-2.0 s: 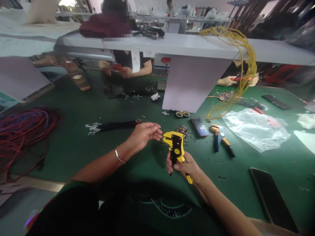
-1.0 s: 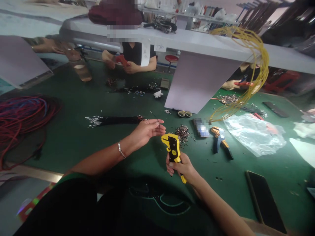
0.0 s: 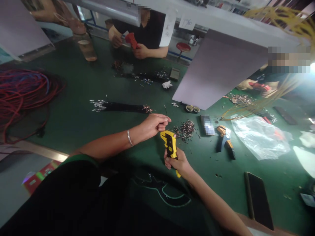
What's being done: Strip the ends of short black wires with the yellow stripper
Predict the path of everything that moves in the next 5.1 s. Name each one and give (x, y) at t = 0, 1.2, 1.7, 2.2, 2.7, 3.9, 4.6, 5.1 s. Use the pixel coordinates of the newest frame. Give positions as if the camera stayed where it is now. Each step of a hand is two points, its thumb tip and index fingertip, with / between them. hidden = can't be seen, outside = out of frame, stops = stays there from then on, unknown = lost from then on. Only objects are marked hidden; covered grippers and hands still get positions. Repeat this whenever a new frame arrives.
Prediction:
yellow and black wire stripper: (171, 147) (173, 144) (172, 145) (181, 144) (182, 143) stops
short black wire: (167, 117) (167, 118) (162, 112) (167, 109) (168, 108) (166, 114) (163, 116) (163, 117)
left hand: (168, 123)/(170, 121) (167, 124)/(169, 122) (166, 117)/(167, 116) (169, 115)/(171, 115) (170, 116)/(173, 114) (170, 121)/(173, 119) (169, 124)/(173, 122) (169, 124)/(171, 122)
right hand: (164, 159)/(167, 155) (166, 157)/(168, 153) (167, 159)/(169, 156) (173, 158)/(172, 149) (180, 160)/(174, 152) (181, 160)/(175, 153) stops

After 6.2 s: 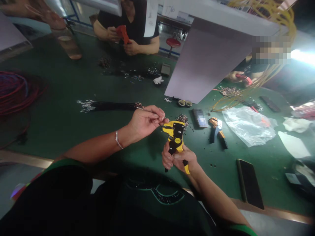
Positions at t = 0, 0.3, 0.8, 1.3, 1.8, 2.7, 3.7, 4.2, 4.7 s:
short black wire: (152, 113) (151, 113) (151, 113) (151, 113) (158, 109) stops
left hand: (157, 119)/(158, 115) (156, 120)/(158, 116) (155, 119)/(157, 116) (155, 119)/(158, 116) (164, 115)/(167, 113) (170, 122)/(169, 122) (167, 124)/(166, 124) stops

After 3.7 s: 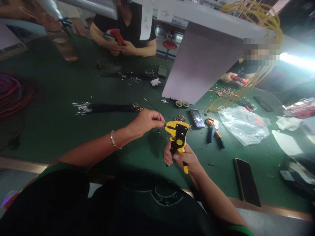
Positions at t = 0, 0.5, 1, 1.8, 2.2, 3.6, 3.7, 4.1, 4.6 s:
yellow and black wire stripper: (179, 140) (179, 141) (178, 141) (167, 143) (167, 145) (171, 140) (165, 140) (169, 140) (169, 141)
left hand: (165, 125)/(164, 125) (164, 125)/(164, 125) (164, 125)/(164, 125) (161, 111)/(166, 111) (163, 112)/(168, 113) (158, 113)/(160, 112) (158, 113)/(160, 113) (159, 116)/(160, 116) (159, 115)/(160, 116)
right hand: (174, 157)/(171, 150) (174, 158)/(170, 151) (173, 157)/(170, 152) (161, 156)/(161, 152) (161, 157)/(161, 153) (163, 153)/(164, 148) (164, 156)/(164, 150) (166, 158)/(165, 151) (167, 158)/(166, 150)

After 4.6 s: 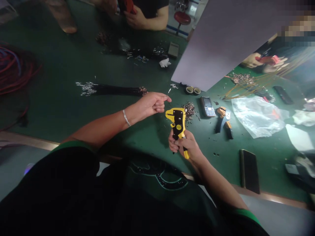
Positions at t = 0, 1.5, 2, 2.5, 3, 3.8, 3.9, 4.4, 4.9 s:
yellow and black wire stripper: (179, 127) (188, 127) (164, 141) stops
short black wire: (166, 98) (164, 88) (168, 89) (174, 100) (174, 102) (171, 104) (171, 104) (175, 100) (175, 101)
left hand: (168, 99)/(170, 100) (168, 88)/(168, 92) (172, 90)/(174, 94) (178, 101)/(180, 105) (178, 102)/(180, 105) (175, 99)/(179, 102) (175, 99)/(179, 101) (177, 97)/(182, 98) (179, 107)/(179, 109)
right hand: (175, 144)/(174, 136) (181, 142)/(180, 131) (169, 147)/(168, 138) (167, 127)/(167, 124) (172, 125)/(170, 126) (171, 128)/(169, 131) (171, 128)/(169, 132) (180, 121)/(177, 125) (181, 120)/(177, 124)

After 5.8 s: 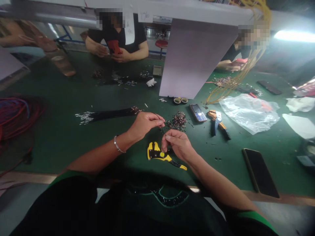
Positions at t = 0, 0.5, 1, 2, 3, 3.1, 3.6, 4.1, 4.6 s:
yellow and black wire stripper: (162, 155) (162, 155) (162, 155) (161, 153) (186, 135) (184, 135) (170, 134) (170, 132) (171, 131)
short black wire: (157, 118) (157, 117) (158, 117) (143, 105) (144, 104) (144, 104) (143, 106) (145, 108) (146, 108)
left hand: (164, 123)/(163, 124) (161, 118)/(163, 119) (160, 117)/(162, 119) (147, 104)/(149, 106) (147, 104)/(149, 106) (146, 104)/(149, 106) (147, 106)/(148, 107) stops
right hand: (165, 136)/(164, 140) (165, 136)/(164, 140) (165, 137)/(165, 141) (167, 159)/(164, 150) (183, 149)/(179, 140) (183, 149)/(178, 139) (169, 153)/(161, 139) stops

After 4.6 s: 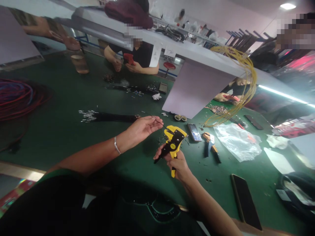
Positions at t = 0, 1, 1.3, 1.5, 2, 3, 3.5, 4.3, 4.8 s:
yellow and black wire stripper: (174, 145) (174, 145) (174, 144) (174, 144) (175, 145) (176, 146) (176, 146) (173, 148) (168, 150)
short black wire: (155, 119) (155, 120) (155, 120) (156, 122) (157, 122) (159, 123) (159, 124) (157, 123) (156, 122)
right hand: (168, 165)/(163, 149) (167, 164)/(163, 149) (167, 163)/(163, 149) (167, 164)/(163, 149) (164, 156)/(163, 149) (165, 158)/(164, 149) (165, 157)/(165, 151) (164, 158)/(164, 155) (158, 158)/(160, 156)

